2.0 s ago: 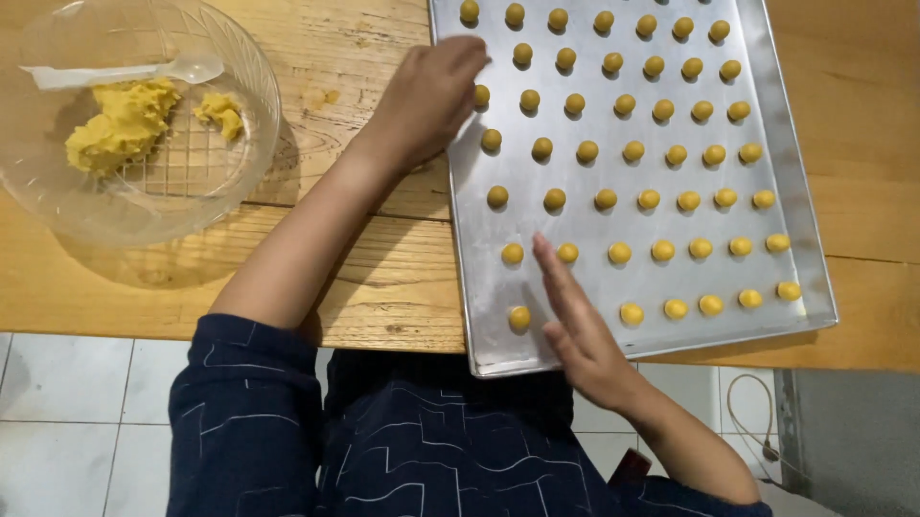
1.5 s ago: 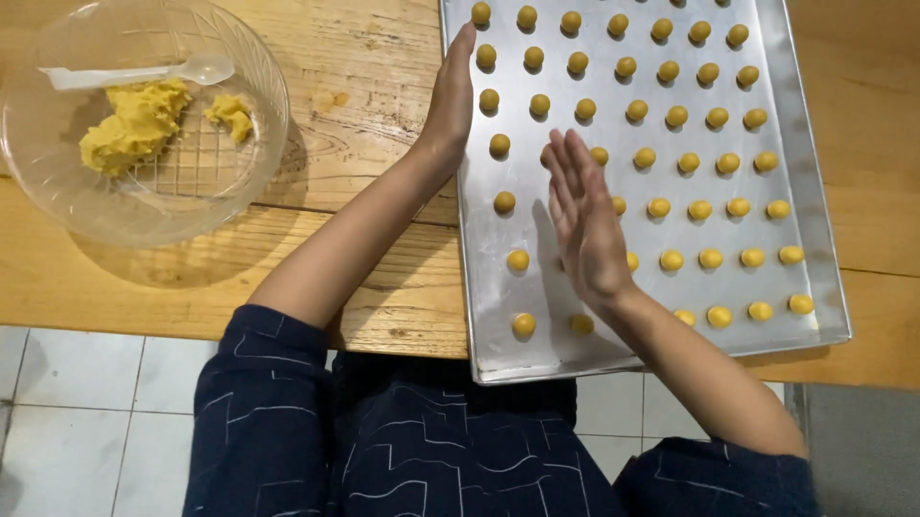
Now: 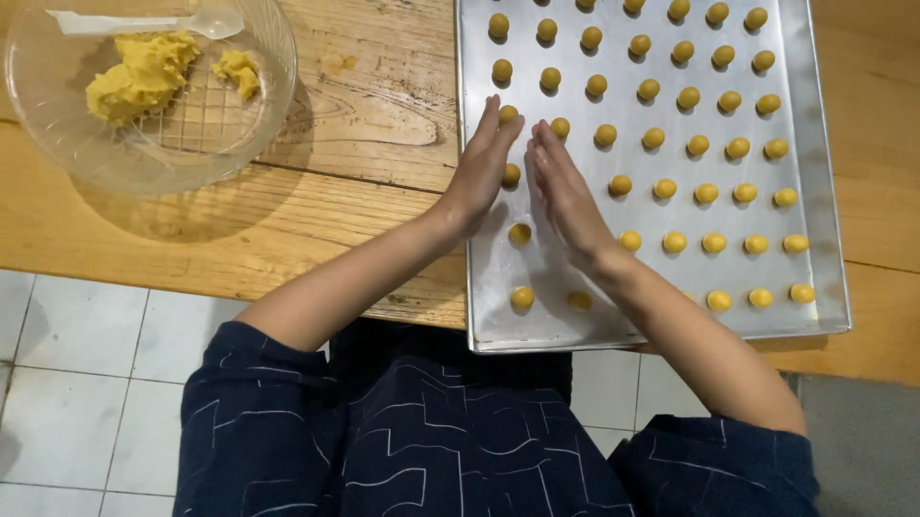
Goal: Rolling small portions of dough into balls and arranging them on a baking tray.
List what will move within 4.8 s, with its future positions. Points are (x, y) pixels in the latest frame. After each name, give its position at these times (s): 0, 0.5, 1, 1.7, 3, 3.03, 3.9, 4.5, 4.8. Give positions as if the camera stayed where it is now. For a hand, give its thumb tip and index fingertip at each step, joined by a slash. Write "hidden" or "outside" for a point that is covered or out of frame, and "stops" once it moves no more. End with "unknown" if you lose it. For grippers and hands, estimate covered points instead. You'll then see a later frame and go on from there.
left hand: (519, 118)/(497, 95) (497, 189)/(509, 126) (515, 226)/(538, 180) (503, 242)/(517, 226) (500, 301)/(521, 289) (500, 302)/(521, 289) (460, 302)/(495, 298) (483, 281)/(505, 258) (493, 242)/(511, 223)
right hand: (543, 157)/(539, 125) (571, 260)/(555, 215) (541, 265)/(534, 218) (519, 309)/(515, 285) (573, 311)/(573, 289) (572, 311)/(571, 289) (642, 321)/(644, 295) (646, 277)/(645, 245) (577, 249)/(574, 225)

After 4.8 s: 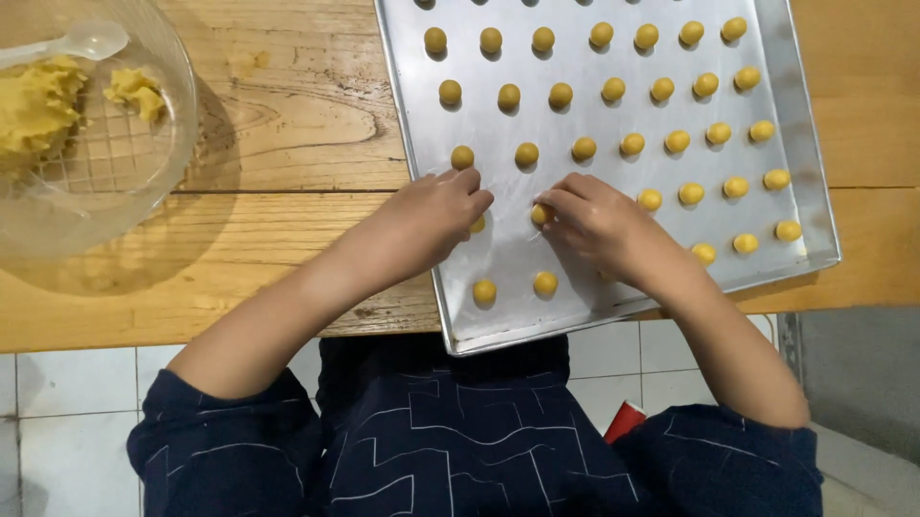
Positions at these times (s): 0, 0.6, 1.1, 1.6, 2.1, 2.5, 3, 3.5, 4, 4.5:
metal baking tray: (604, 151) (604, 151) (604, 151) (604, 151) (606, 149) (634, 131) (585, 51) (519, 14) (529, 30) (529, 30)
yellow dough ball: (484, 292) (484, 292) (484, 292) (484, 292) (484, 292) (484, 292) (484, 292) (484, 292) (720, 237) (712, 243)
yellow dough ball: (476, 223) (483, 226) (485, 227) (487, 227) (609, 223) (609, 223) (609, 223) (609, 223) (618, 239) (630, 234)
yellow dough ball: (540, 214) (529, 221) (652, 182) stops
left hand: (459, 233)/(473, 209) (462, 235)/(481, 218) (457, 236)/(478, 216) (462, 235)/(482, 211) (424, 246)/(395, 255) (477, 238)/(477, 231) (596, 226)/(575, 248) (651, 218)/(656, 210) (652, 218)/(668, 205) (654, 211)/(679, 193)
right hand: (547, 227)/(541, 201) (526, 231)/(529, 209) (555, 235)/(541, 206) (543, 236)/(540, 198) (588, 322)/(580, 320) (695, 301)/(669, 302) (787, 232)/(778, 232) (784, 218)/(777, 198) (720, 247)/(726, 223) (757, 236)/(767, 205)

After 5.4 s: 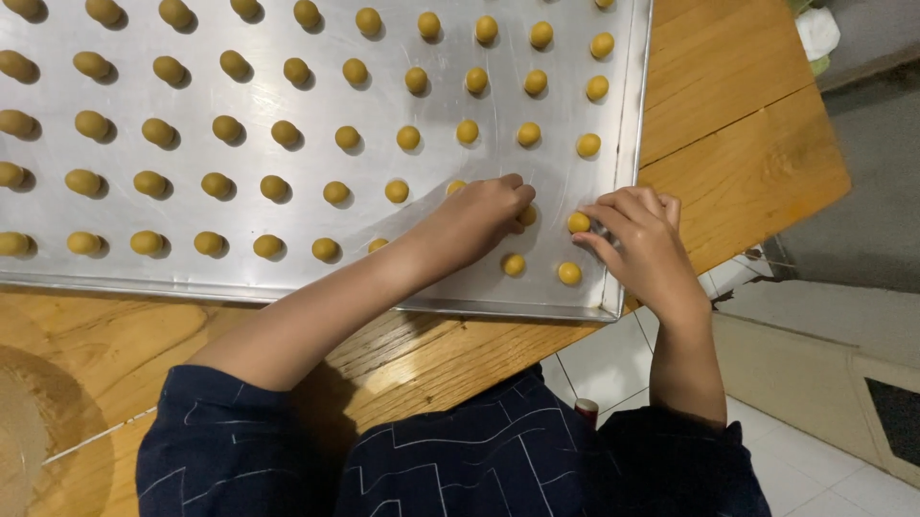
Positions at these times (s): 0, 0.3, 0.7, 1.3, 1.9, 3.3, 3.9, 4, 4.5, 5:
yellow dough ball: (588, 145) (588, 145) (583, 165) stops
yellow dough ball: (597, 88) (597, 88) (597, 88) (597, 88) (599, 104) (590, 120) stops
yellow dough ball: (528, 134) (528, 134) (534, 152) (534, 162) stops
yellow dough ball: (535, 82) (535, 82) (535, 82) (535, 82) (548, 101) (543, 107) stops
left hand: (511, 227)/(520, 208) (520, 175)/(527, 150) (520, 162)/(537, 142) (528, 181)/(545, 135) (538, 111)/(533, 103) (531, 178)/(537, 153) (541, 277)/(558, 257) (548, 275)/(566, 257) (556, 259)/(578, 234) (579, 49)/(592, 58)
right hand: (577, 242)/(579, 214) (606, 177)/(606, 144) (585, 180)/(582, 155) (588, 181)/(590, 136) (594, 120)/(593, 99) (586, 186)/(583, 162) (608, 229)/(602, 213) (603, 234)/(599, 220) (635, 179)/(635, 161) (612, 64)/(612, 40)

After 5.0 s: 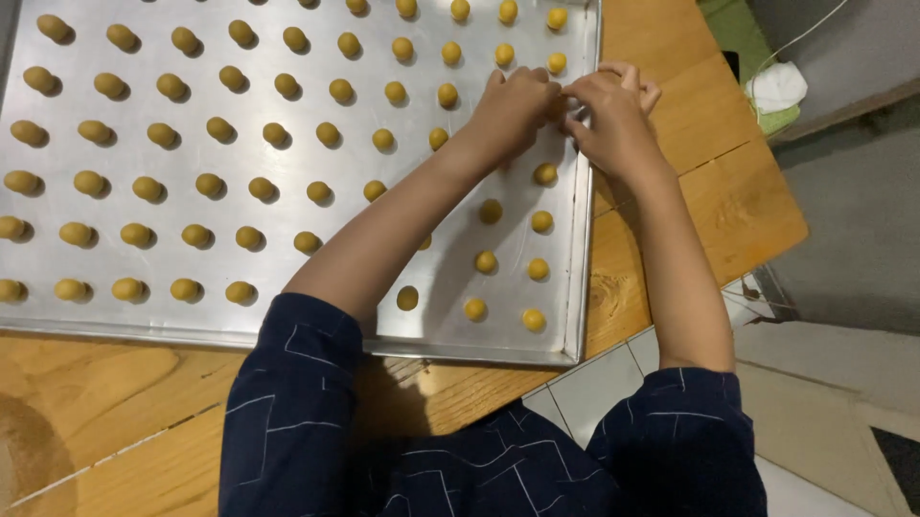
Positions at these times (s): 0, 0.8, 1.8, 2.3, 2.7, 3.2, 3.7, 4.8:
left hand: (535, 109)/(547, 117) (517, 76)/(539, 75) (540, 83)/(554, 74) (534, 32)/(553, 33) (545, 44)/(562, 31) (485, 14)/(507, 4) (484, 91)/(489, 91) (498, 219)/(498, 211)
right hand: (563, 122)/(562, 101) (573, 114)/(567, 102) (582, 107)/(577, 84) (582, 104)/(578, 79) (582, 105)/(578, 80) (584, 105)/(578, 77) (583, 103)/(577, 78) (580, 101)/(572, 89)

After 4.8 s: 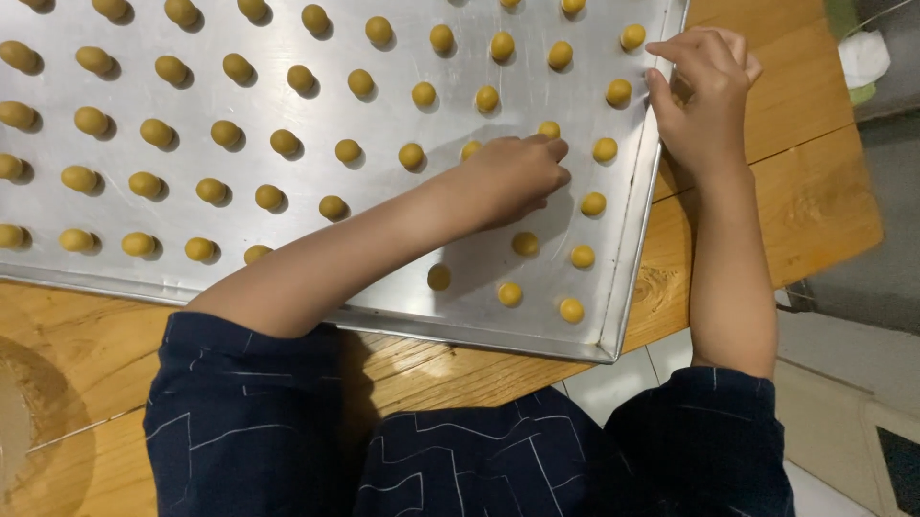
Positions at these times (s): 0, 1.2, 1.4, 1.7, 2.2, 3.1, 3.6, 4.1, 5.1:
yellow dough ball: (561, 55) (561, 55) (561, 55) (561, 55) (561, 55) (561, 55) (563, 66) (563, 79) (563, 79)
left hand: (537, 200)/(538, 191) (507, 295)/(504, 274) (500, 297)/(493, 294) (503, 301)/(497, 288) (482, 263)/(523, 241) (529, 128)/(529, 128) (539, 64)/(547, 73) (542, 68)/(591, 40) (561, 2)/(555, 10)
right hand: (652, 71)/(646, 55) (657, 65)/(655, 39) stops

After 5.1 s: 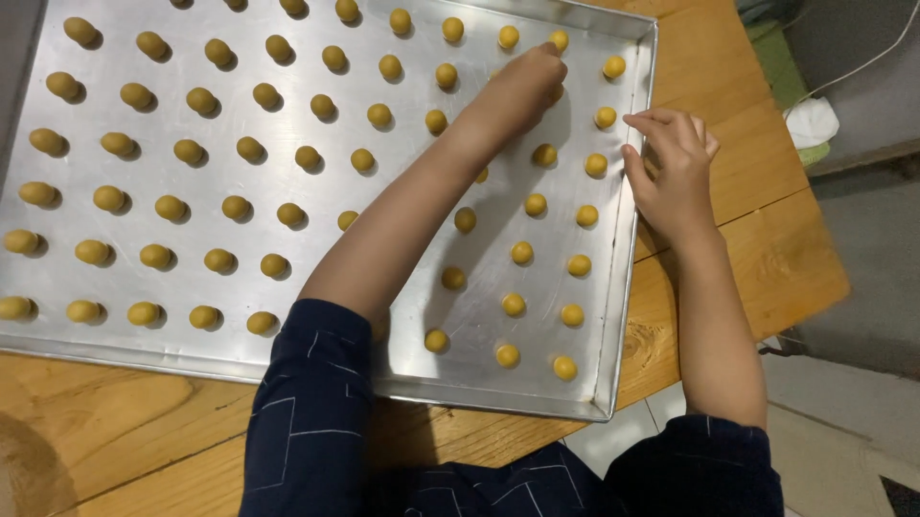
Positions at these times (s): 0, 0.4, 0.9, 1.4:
yellow dough ball: (558, 40) (558, 40) (557, 45) (569, 59)
left hand: (540, 88)/(535, 96) (545, 106)/(540, 111) (529, 44)/(551, 48) (557, 58)/(550, 66)
right hand: (627, 147)/(623, 124) (626, 148)/(623, 124) (628, 143)/(637, 99) (619, 148)/(635, 98)

